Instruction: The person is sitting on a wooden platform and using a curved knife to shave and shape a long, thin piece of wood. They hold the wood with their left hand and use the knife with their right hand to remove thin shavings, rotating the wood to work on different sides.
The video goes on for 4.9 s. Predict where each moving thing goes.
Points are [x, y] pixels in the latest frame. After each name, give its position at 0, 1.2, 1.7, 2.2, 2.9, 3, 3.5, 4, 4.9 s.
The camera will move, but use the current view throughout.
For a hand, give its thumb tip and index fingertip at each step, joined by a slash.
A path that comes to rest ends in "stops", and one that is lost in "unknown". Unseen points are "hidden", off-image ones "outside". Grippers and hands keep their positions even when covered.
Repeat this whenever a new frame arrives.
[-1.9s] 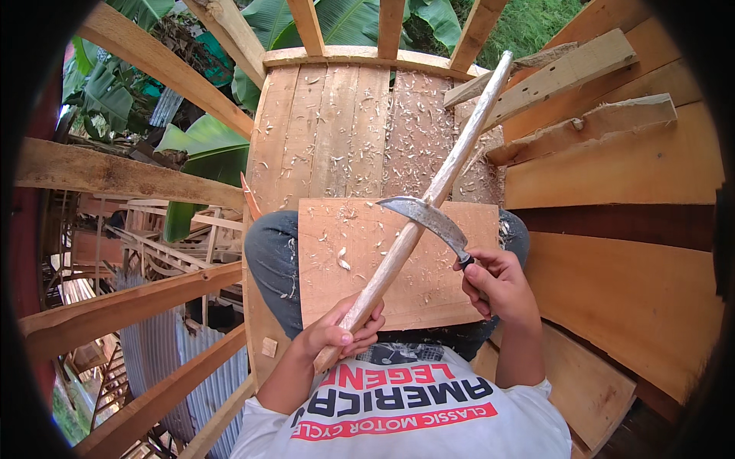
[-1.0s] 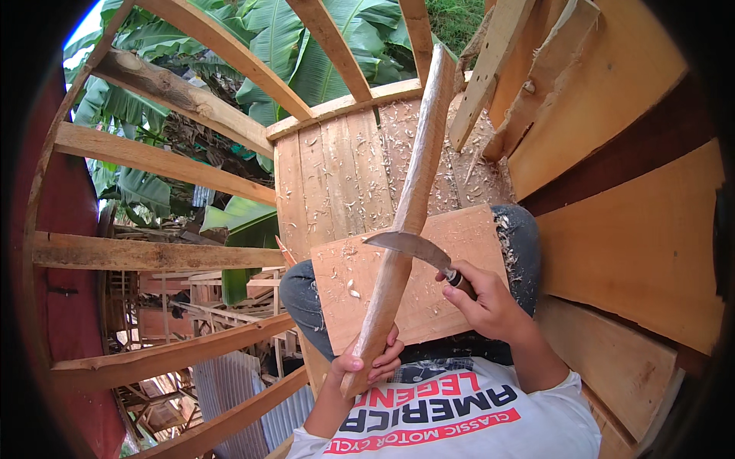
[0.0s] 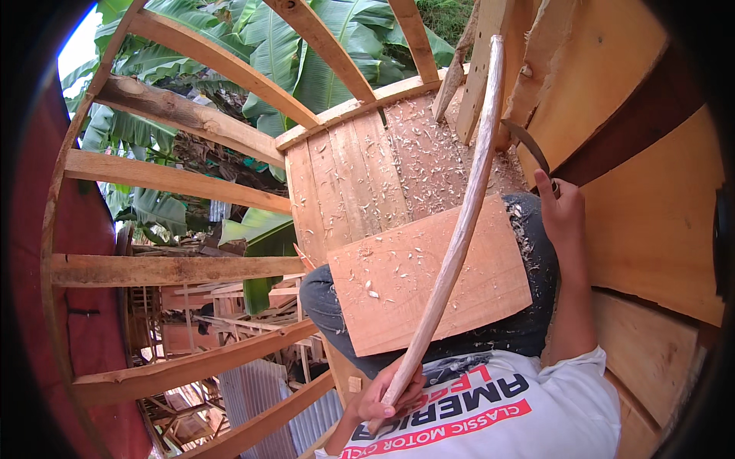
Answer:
long carved wooden stick: [462, 239] [419, 219] [430, 233] [430, 222] [452, 222] [484, 223] [400, 193] [421, 213] [425, 232]
curved knife: [536, 153] [489, 210] [445, 251] [501, 167] [497, 163] [542, 129] [446, 256] [450, 239] [514, 114]
left hand: [395, 403]/[416, 372] [360, 379]/[401, 362] [384, 382]/[415, 361] [363, 395]/[404, 375] [400, 395]/[421, 353] [398, 407]/[412, 371] [404, 357]/[388, 313] [415, 369]/[395, 324] [405, 384]/[393, 343]
right hand: [530, 171]/[545, 202] [493, 230]/[513, 249] [449, 274]/[494, 258] [506, 186]/[526, 216] [486, 202]/[523, 216] [526, 157]/[548, 192] [449, 270]/[488, 269] [455, 253]/[506, 240] [500, 155]/[531, 182]

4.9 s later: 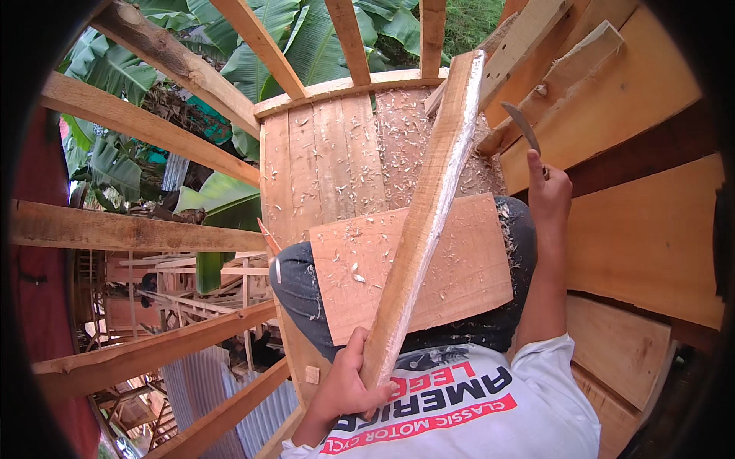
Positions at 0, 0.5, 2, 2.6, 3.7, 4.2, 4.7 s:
long carved wooden stick: [425, 227] [413, 228] [404, 233] [418, 222] [451, 214] [464, 217] [469, 213]
curved knife: [527, 132] [450, 201] [433, 233] [417, 280] [470, 231] [479, 245] [485, 226]
left hand: [397, 382]/[379, 339] [390, 383]/[376, 335] [393, 383]/[374, 348] [374, 378]/[372, 332] [393, 376]/[390, 327] [403, 380]/[396, 328] [414, 377]/[407, 324]
right hand: [510, 166]/[527, 196] [465, 217]/[497, 230] [437, 245]/[479, 237] [449, 320]/[443, 309] [492, 279]/[483, 278] [503, 291]/[494, 292] [511, 266]/[507, 264]

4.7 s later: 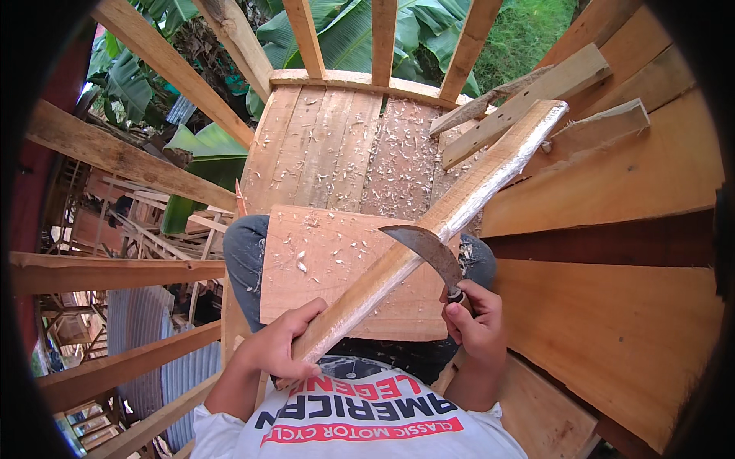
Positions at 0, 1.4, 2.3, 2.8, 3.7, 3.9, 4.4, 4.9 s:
long carved wooden stick: [427, 236] [410, 227] [400, 228] [401, 233] [393, 231] [396, 227] [393, 229] [388, 229]
curved knife: [439, 255] [431, 253] [459, 231] [394, 279] [417, 249] [416, 245] [418, 236] [395, 249]
left hand: [322, 376]/[334, 324] [306, 363]/[329, 315] [300, 357]/[322, 319] [299, 359]/[325, 315] [294, 356]/[321, 320] [295, 356]/[322, 318] [290, 356]/[321, 325] [295, 355]/[317, 318]
right hand: [452, 302]/[449, 298] [443, 300]/[439, 297] [441, 285]/[441, 285] [412, 315]/[406, 308] [424, 296]/[419, 289] [417, 303]/[411, 294] [425, 286]/[418, 279] [415, 291]/[409, 280]

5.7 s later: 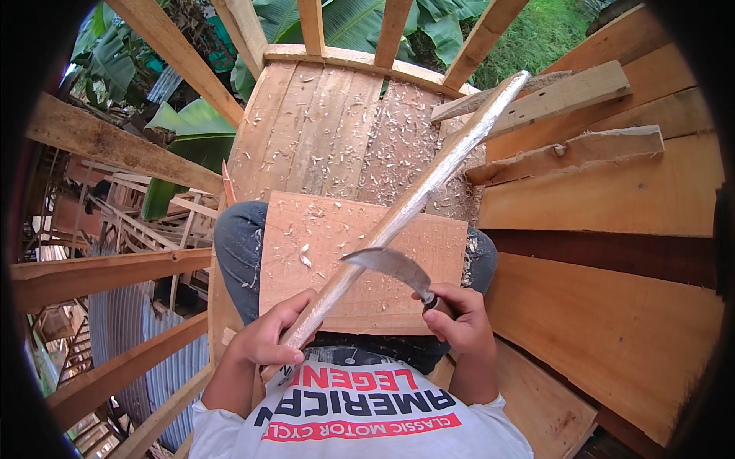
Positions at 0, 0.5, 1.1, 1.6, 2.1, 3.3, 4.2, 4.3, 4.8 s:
long carved wooden stick: [396, 218] [413, 227] [407, 227] [408, 225] [397, 235] [393, 233] [415, 253] [415, 255] [406, 253]
curved knife: [404, 270] [448, 227] [402, 263] [458, 224] [415, 243] [389, 262] [431, 236] [414, 255] [399, 283]
left hand: [302, 360]/[321, 317] [302, 363]/[328, 324] [293, 360]/[326, 330] [287, 361]/[319, 337] [295, 357]/[321, 335] [302, 360]/[330, 334] [324, 370]/[352, 350] [319, 371]/[349, 353] [317, 369]/[343, 352]
right hand: [439, 296]/[435, 278] [453, 272]/[462, 255] [421, 304]/[422, 286] [443, 282]/[444, 266] [423, 301]/[424, 282] [397, 286]/[413, 289] [434, 257]/[455, 272] [426, 267]/[448, 278] [429, 275]/[451, 291]

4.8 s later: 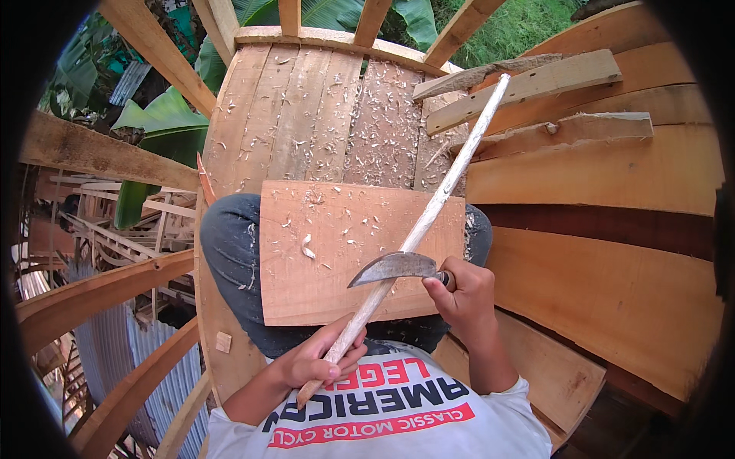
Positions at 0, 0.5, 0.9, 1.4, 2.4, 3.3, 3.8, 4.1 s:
long carved wooden stick: [416, 235] [417, 247] [428, 249] [416, 238] [411, 229] [418, 211] [415, 208] [413, 215]
curved knife: [405, 265] [430, 237] [464, 219] [417, 241] [449, 219] [451, 219] [453, 223] [458, 224]
left hand: [341, 368]/[359, 344] [354, 369]/[368, 348] [345, 386]/[364, 363] [340, 382]/[357, 356] [352, 383]/[343, 335] [329, 376]/[334, 325] [325, 377]/[329, 324] [319, 378]/[322, 325]
right hand: [437, 255]/[457, 269] [436, 250]/[459, 263] [466, 237]/[477, 258] [431, 256]/[456, 270] [454, 245]/[479, 263] [459, 274]/[460, 262] [464, 288]/[455, 275] [469, 288]/[457, 281]

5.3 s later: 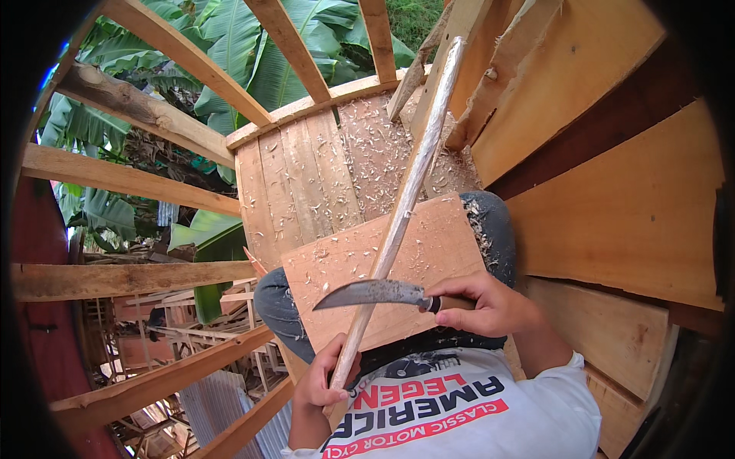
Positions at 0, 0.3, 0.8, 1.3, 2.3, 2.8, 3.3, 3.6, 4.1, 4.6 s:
long carved wooden stick: [395, 235] [390, 229] [385, 226] [394, 227] [387, 231] [395, 235] [394, 237] [382, 234] stops
curved knife: [390, 291] [425, 212] [418, 212] [426, 209] [429, 202] [432, 190] [402, 264] [379, 289] [385, 283] [482, 164]
left hand: [347, 393]/[354, 353] [345, 393]/[353, 353] [343, 390]/[354, 349] [347, 393]/[357, 348] [341, 393]/[355, 353] [330, 391]/[357, 365] [329, 388]/[359, 362] [327, 383]/[357, 358] [325, 386]/[357, 362] [352, 387]/[357, 347]
right hand: [452, 280]/[439, 272] [461, 273]/[447, 260] [446, 267]/[438, 253] [442, 287]/[431, 275] [451, 272]/[437, 268] [441, 283]/[431, 277] [436, 298]/[427, 283] [424, 297]/[416, 283] [432, 276]/[422, 266] [472, 232]/[470, 223]

